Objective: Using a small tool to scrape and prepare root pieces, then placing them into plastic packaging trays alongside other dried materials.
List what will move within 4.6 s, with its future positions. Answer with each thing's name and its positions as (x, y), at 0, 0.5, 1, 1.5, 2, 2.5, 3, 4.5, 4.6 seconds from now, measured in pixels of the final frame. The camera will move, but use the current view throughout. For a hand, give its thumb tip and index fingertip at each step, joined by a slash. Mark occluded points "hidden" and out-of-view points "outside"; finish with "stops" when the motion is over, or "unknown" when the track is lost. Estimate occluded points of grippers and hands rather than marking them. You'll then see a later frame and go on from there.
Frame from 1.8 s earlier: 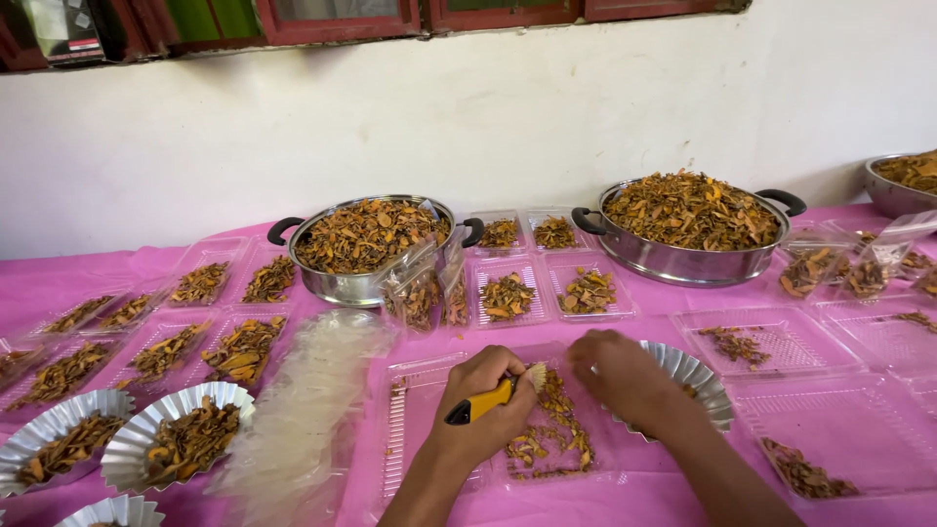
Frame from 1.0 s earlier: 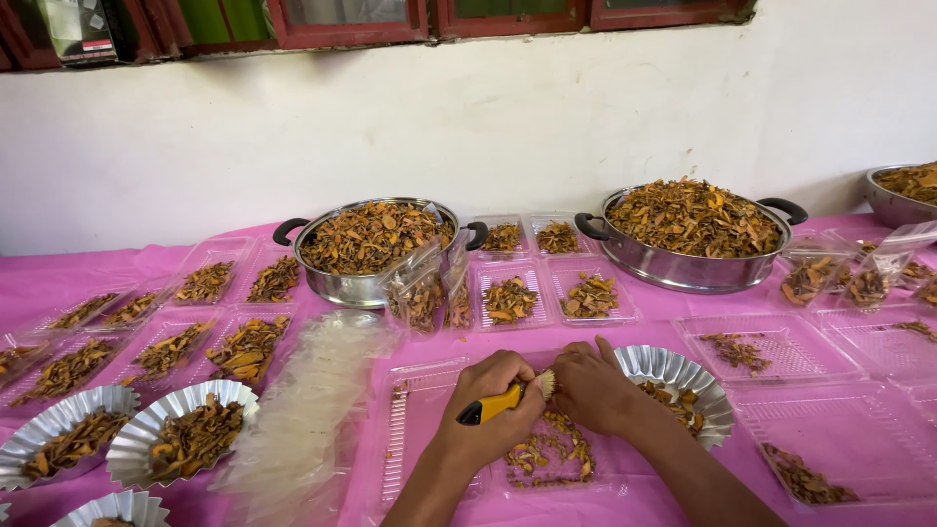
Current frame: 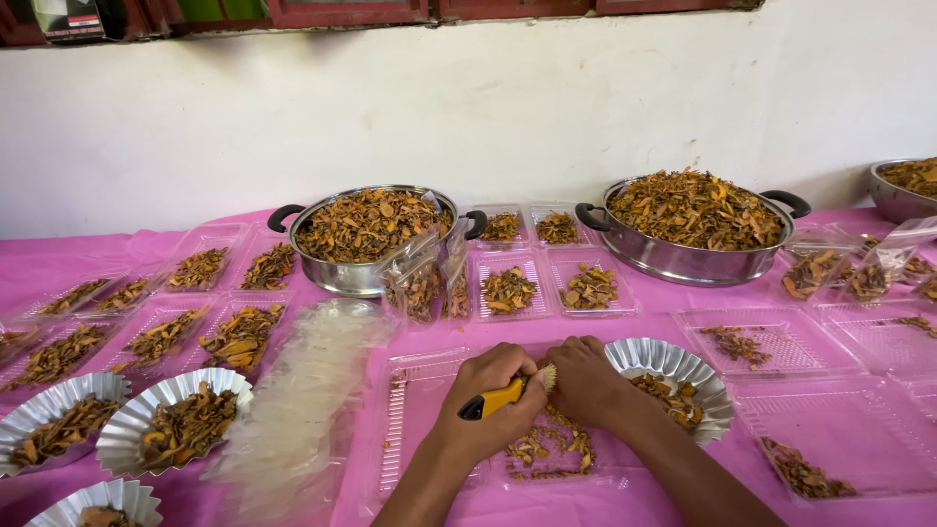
small brush with yellow and black handle: (507, 394) (493, 380) (491, 373) (486, 376) (506, 372) (479, 372) (478, 363) (485, 386) (504, 383)
left hand: (532, 380)/(526, 386) (518, 363)/(512, 375) (515, 358)/(513, 370) (523, 353)/(522, 362) (529, 373)/(516, 385) (518, 348)/(518, 353) (520, 363)/(519, 369) (530, 359)/(533, 359) (528, 369)/(526, 378)
right hand: (552, 393)/(548, 374) (544, 363)/(531, 359) (549, 355)/(541, 348) (546, 361)/(533, 354) (548, 363)/(541, 359) (553, 359)/(541, 351) (561, 367)/(548, 358) stops

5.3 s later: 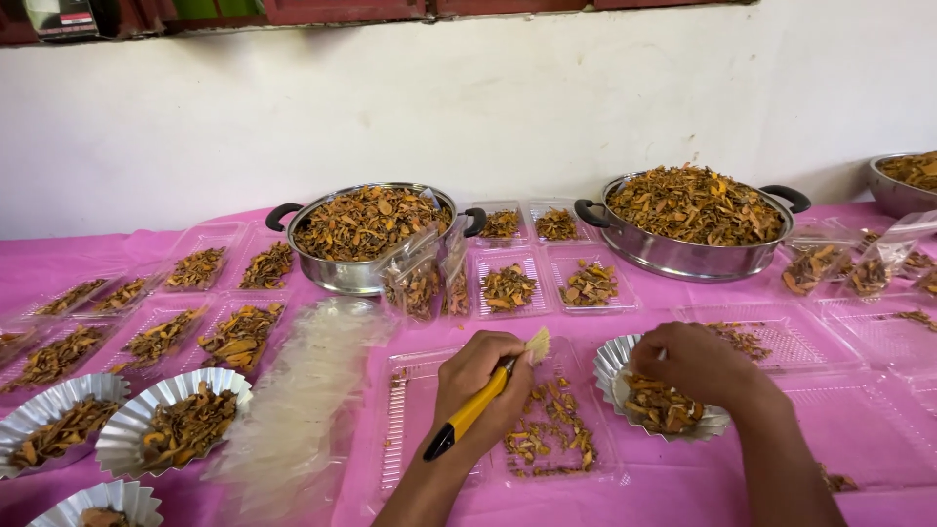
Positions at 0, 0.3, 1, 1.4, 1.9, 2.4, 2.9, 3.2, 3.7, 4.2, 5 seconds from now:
small brush with yellow and black handle: (488, 394) (492, 399) (497, 383) (499, 380) (495, 371) (489, 365) (487, 376) (491, 381) (498, 390) (502, 392) (499, 399)
left hand: (525, 353)/(528, 351) (528, 358)/(529, 355) (520, 366)/(514, 376) (525, 365)/(519, 373) (515, 360)/(510, 372) (514, 352)/(505, 368) (522, 356)/(523, 359) (524, 357)/(525, 361) (527, 364)/(527, 366) (532, 368)/(529, 372) (527, 371)/(525, 377)
right hand: (636, 364)/(640, 370) (581, 393)/(554, 379) (551, 382)/(544, 357) (543, 386)/(544, 352) (538, 387)/(545, 355) (538, 384)/(545, 353) (555, 348)/(537, 346) (559, 349)/(550, 354) (597, 392)/(587, 402) (586, 445)/(594, 441) (559, 392)/(574, 400)

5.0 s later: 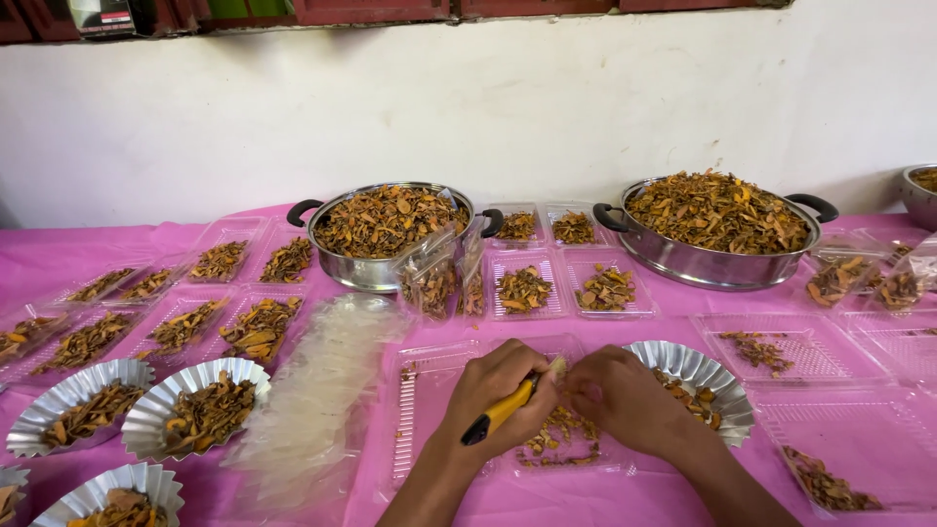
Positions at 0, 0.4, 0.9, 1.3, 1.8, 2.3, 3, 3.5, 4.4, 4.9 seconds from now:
small brush with yellow and black handle: (512, 403) (512, 395) (531, 394) (513, 395) (522, 382) (525, 386) (512, 386) (503, 391) (510, 392) (524, 384)
thin dried root piece: hidden hidden hidden (554, 384) (558, 376) (569, 362) (597, 353) hidden hidden hidden
left hand: (542, 376)/(540, 381) (540, 376)/(538, 378) (544, 386)/(537, 392) (541, 376)/(539, 381) (539, 376)/(530, 382) (544, 375)/(540, 380) (555, 373)/(545, 385) (534, 358)/(533, 358) (540, 363)/(542, 365) (544, 376)/(536, 383)
right hand: (572, 398)/(587, 406) (558, 383)/(556, 392) (557, 387)/(571, 402) (556, 384)/(573, 405) (567, 385)/(566, 396) (565, 370)/(557, 377) (601, 358)/(594, 361) (572, 396)/(557, 388) (558, 406)/(561, 415) (566, 371)/(553, 360)

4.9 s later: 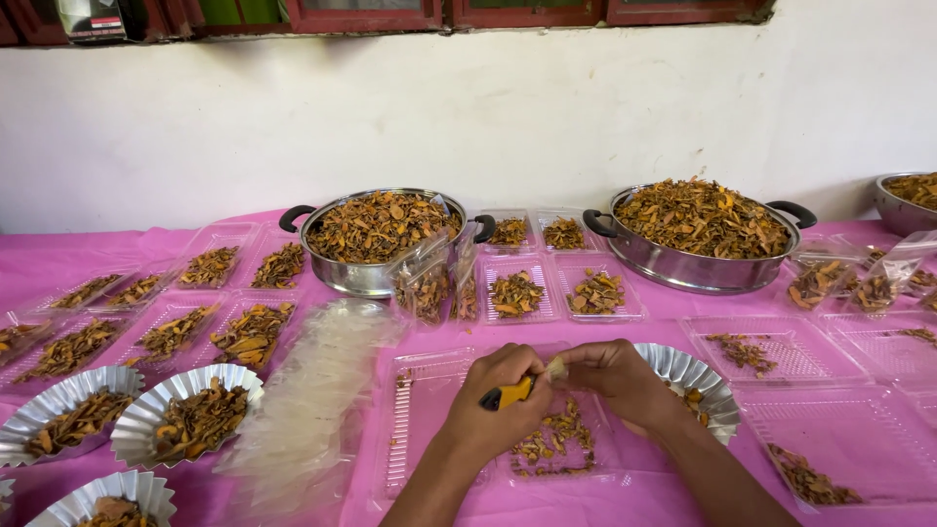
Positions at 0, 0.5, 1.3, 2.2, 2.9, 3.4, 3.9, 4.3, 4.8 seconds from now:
small brush with yellow and black handle: (518, 389) (508, 388) (501, 390) (499, 381) (497, 375) (481, 373) (485, 378) stops
left hand: (538, 381)/(530, 388) (540, 366)/(537, 376) (531, 363)/(532, 363) (527, 364)/(523, 375) (526, 366)/(522, 377) (522, 352)/(517, 361) (530, 357)/(526, 363) (533, 362)/(532, 369) (525, 352)/(521, 356)
right hand: (559, 376)/(546, 366) (619, 366)/(610, 380) (532, 391)/(540, 405) (555, 356)/(549, 361) (552, 354)/(545, 357) (550, 357)/(539, 354) (553, 353)/(544, 354) (571, 361)/(569, 372) (611, 384)/(603, 395)

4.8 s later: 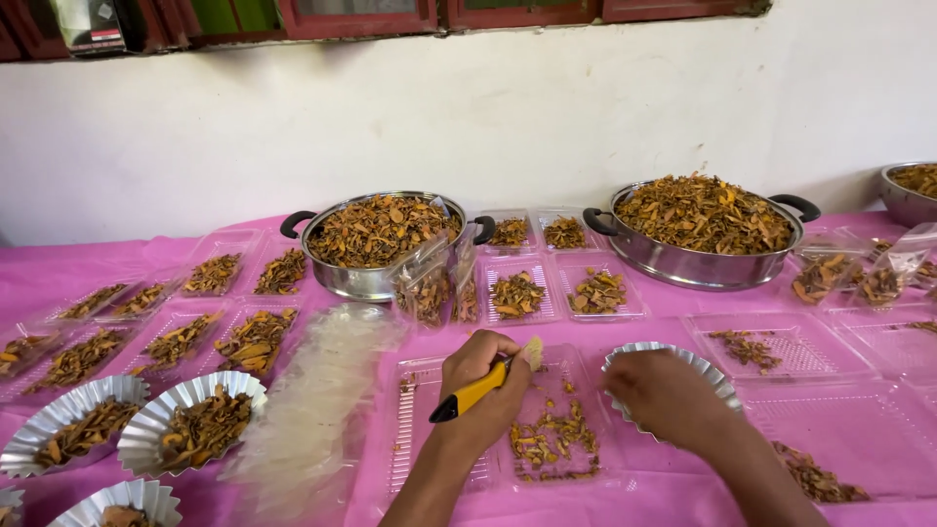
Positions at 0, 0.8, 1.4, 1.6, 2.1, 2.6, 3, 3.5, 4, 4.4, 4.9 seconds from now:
small brush with yellow and black handle: (486, 384) (494, 390) (499, 390) (497, 390) (488, 389) (486, 386) (503, 382) (502, 379) (490, 382) (500, 386) (503, 394)
dried orange root piece: hidden hidden hidden hidden (550, 379) (553, 375) (557, 378) (558, 354) (561, 363) (570, 347) hidden
left hand: (522, 353)/(518, 358) (525, 361)/(522, 367) (527, 365)/(525, 371) (528, 364)/(525, 369) (526, 356)/(523, 364) (526, 360)/(520, 367) (531, 374)/(524, 384) (530, 370)/(525, 383) (534, 366)/(532, 372) (542, 363)/(538, 375) (536, 368)/(535, 375)
right hand: (611, 384)/(603, 395) (536, 438)/(524, 442) (530, 438)/(540, 441) (530, 426)/(526, 425) (548, 377)/(545, 386) (551, 370)/(542, 374) (559, 369)/(542, 362) (564, 362)/(552, 352) (558, 366)/(542, 353) (574, 358)/(562, 345) (600, 411)/(593, 410)

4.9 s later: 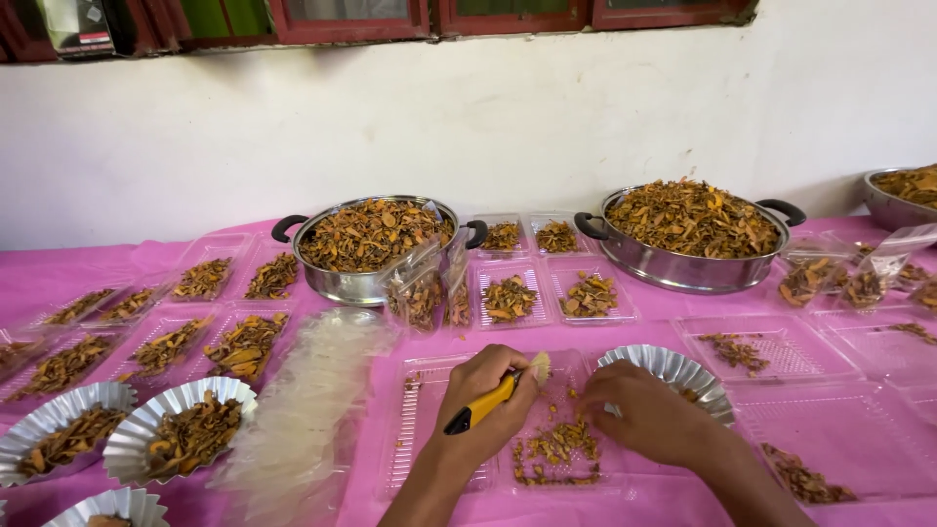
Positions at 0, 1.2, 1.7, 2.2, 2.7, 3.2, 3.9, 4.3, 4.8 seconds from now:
small brush with yellow and black handle: (496, 397) (488, 394) (478, 389) (481, 390) (490, 392) (495, 393) (492, 396) (494, 397) (500, 400)
right hand: (593, 414)/(585, 413) (558, 388)/(552, 393) (555, 371)/(549, 373) (560, 371)/(550, 372) (563, 365)/(556, 369) (636, 366)/(633, 379) (580, 400)/(575, 403) (562, 450)/(562, 449) (560, 448)/(570, 446)

